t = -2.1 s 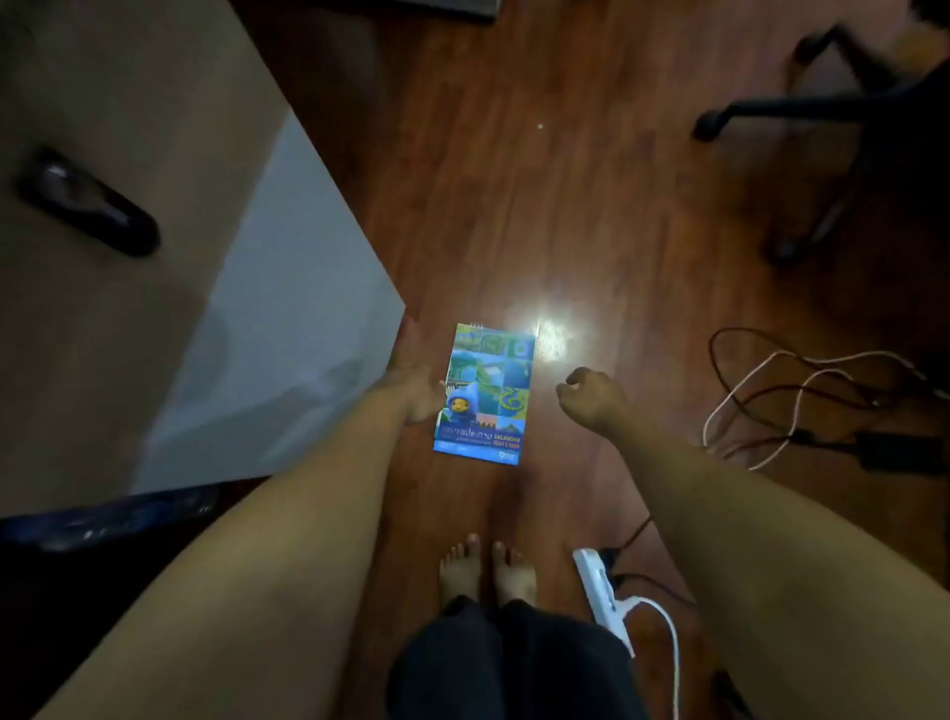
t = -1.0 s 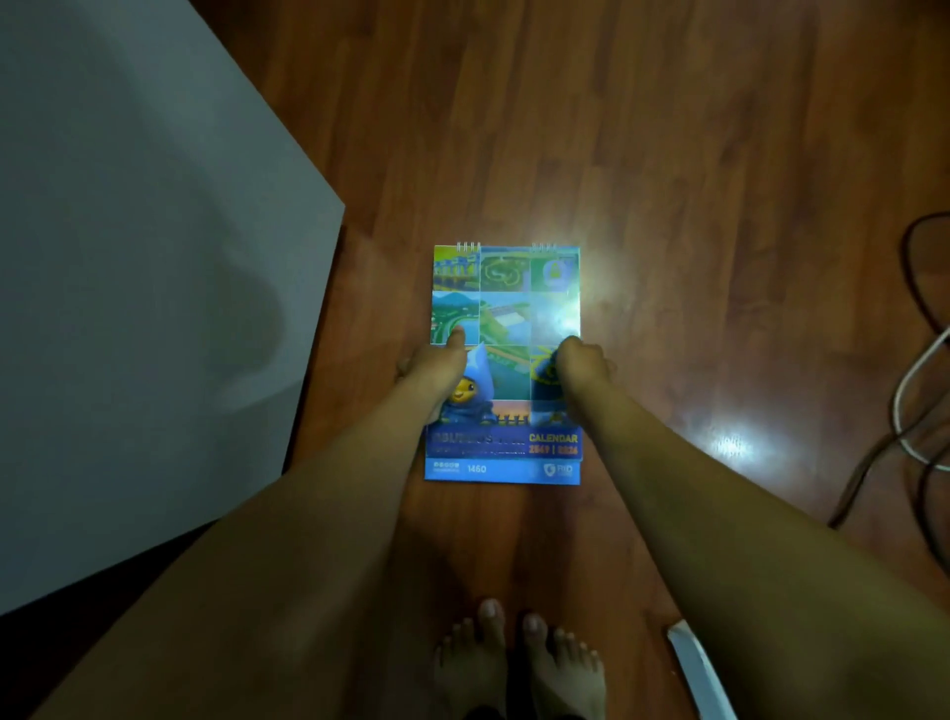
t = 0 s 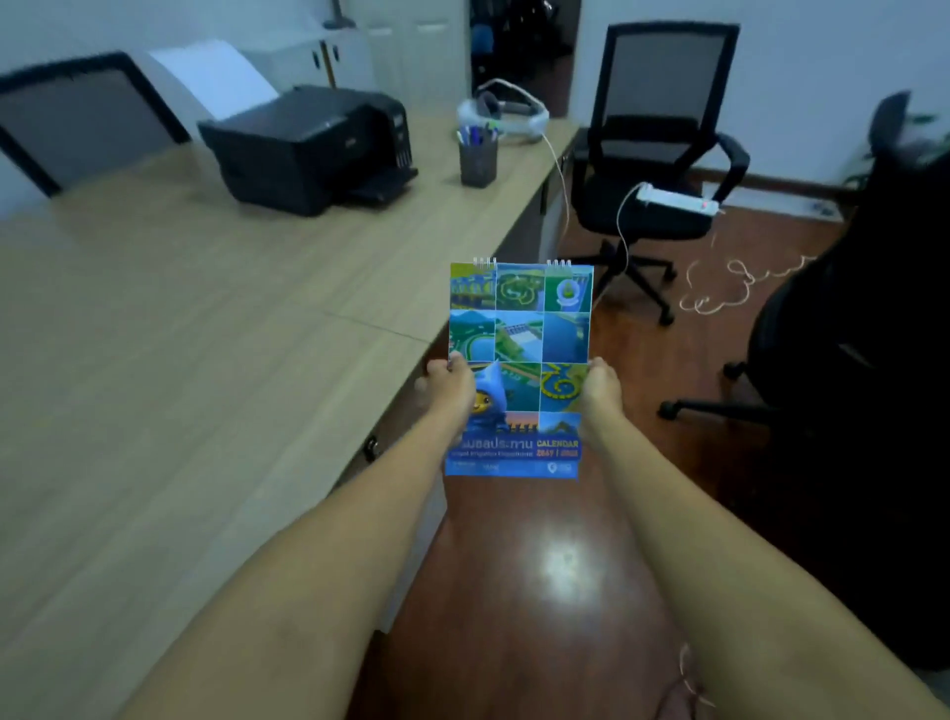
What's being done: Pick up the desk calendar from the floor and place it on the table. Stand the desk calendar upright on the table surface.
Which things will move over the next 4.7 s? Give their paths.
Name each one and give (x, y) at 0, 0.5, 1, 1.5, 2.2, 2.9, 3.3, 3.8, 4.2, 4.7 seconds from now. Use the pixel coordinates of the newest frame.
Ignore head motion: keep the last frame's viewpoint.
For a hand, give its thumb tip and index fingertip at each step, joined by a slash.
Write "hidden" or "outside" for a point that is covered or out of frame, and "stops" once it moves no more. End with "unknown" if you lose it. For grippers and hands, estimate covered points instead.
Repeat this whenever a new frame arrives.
blue spiral-bound desk calendar: (517, 370) (157, 334) outside outside outside outside outside outside outside outside
left hand: (449, 356)/(444, 371) (32, 356)/(67, 375) outside outside outside outside outside outside outside outside
right hand: (593, 364)/(577, 371) (270, 305)/(232, 317) outside outside outside outside outside outside outside outside

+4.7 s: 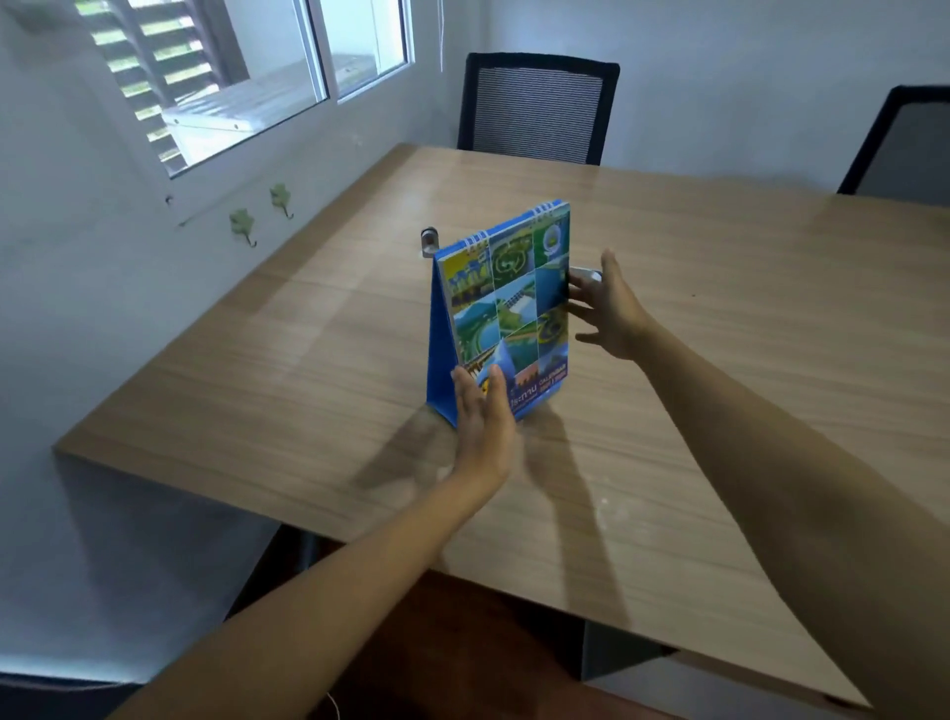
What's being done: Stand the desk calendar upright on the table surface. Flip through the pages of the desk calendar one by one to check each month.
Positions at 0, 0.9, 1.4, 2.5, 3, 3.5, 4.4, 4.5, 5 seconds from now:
left hand: (496, 366)/(462, 361) (440, 272)/(472, 288) (433, 292)/(443, 309) (402, 173)/(438, 221) (478, 179)/(461, 173) (477, 198)/(454, 181) (393, 163)/(434, 213) (390, 134)/(449, 179) (495, 217)/(489, 181)
right hand: (608, 249)/(559, 274) (611, 325)/(585, 311) (578, 333)/(588, 331) (683, 216)/(620, 233) (575, 197)/(585, 192) (601, 214)/(633, 208) (703, 195)/(641, 227) (714, 174)/(648, 198) (570, 231)/(600, 195)

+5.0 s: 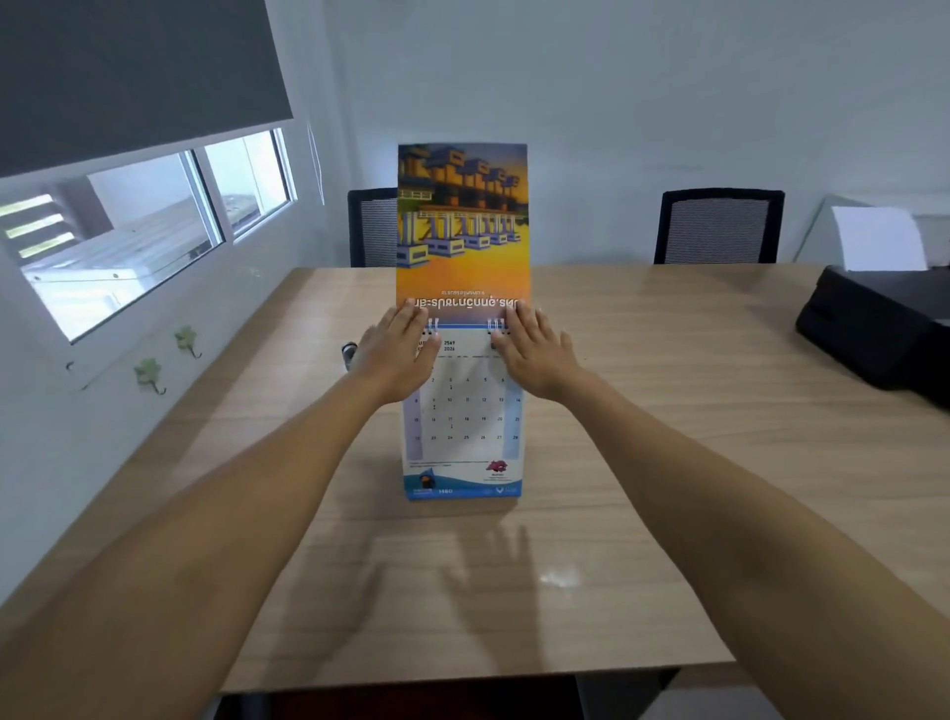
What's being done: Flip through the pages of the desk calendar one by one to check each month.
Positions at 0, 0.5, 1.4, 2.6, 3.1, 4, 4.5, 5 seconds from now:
blue spiral-bound desk calendar: (463, 405) (463, 409) (464, 427) (466, 406) (464, 411) (467, 430) (467, 409) (466, 409)
left hand: (435, 334)/(420, 305) (445, 338)/(424, 322) (377, 337)/(410, 370) (450, 350)/(434, 313) (456, 337)/(431, 305) (376, 334)/(397, 368) (385, 287)/(414, 312) (455, 341)/(436, 312)
right hand: (498, 335)/(510, 304) (494, 336)/(512, 311) (530, 349)/(519, 369) (477, 343)/(488, 311) (477, 341)/(496, 306) (537, 371)/(532, 380) (556, 301)/(545, 297) (475, 345)/(493, 311)

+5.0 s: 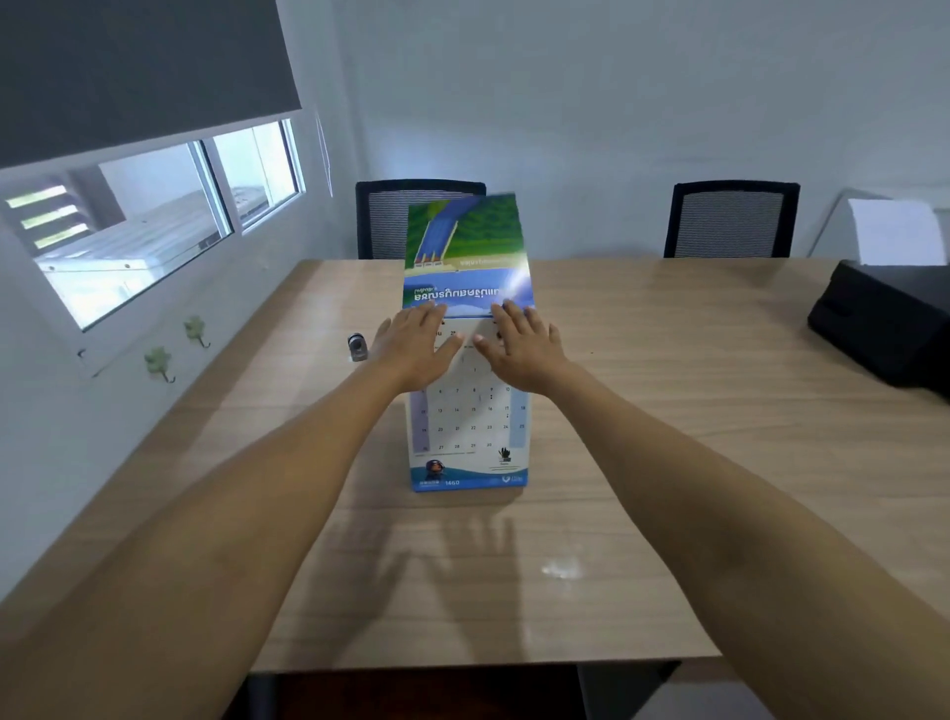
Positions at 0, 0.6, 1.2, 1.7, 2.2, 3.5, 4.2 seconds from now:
left hand: (458, 332)/(440, 303) (406, 314)/(409, 341) (381, 298)/(400, 351) (417, 271)/(436, 315) (468, 336)/(444, 303) (394, 368)/(391, 366) (457, 335)/(445, 302)
right hand: (478, 335)/(497, 302) (512, 356)/(526, 351) (532, 348)/(523, 356) (535, 295)/(522, 295) (482, 336)/(499, 302) (541, 360)/(548, 356) (480, 320)/(490, 294)

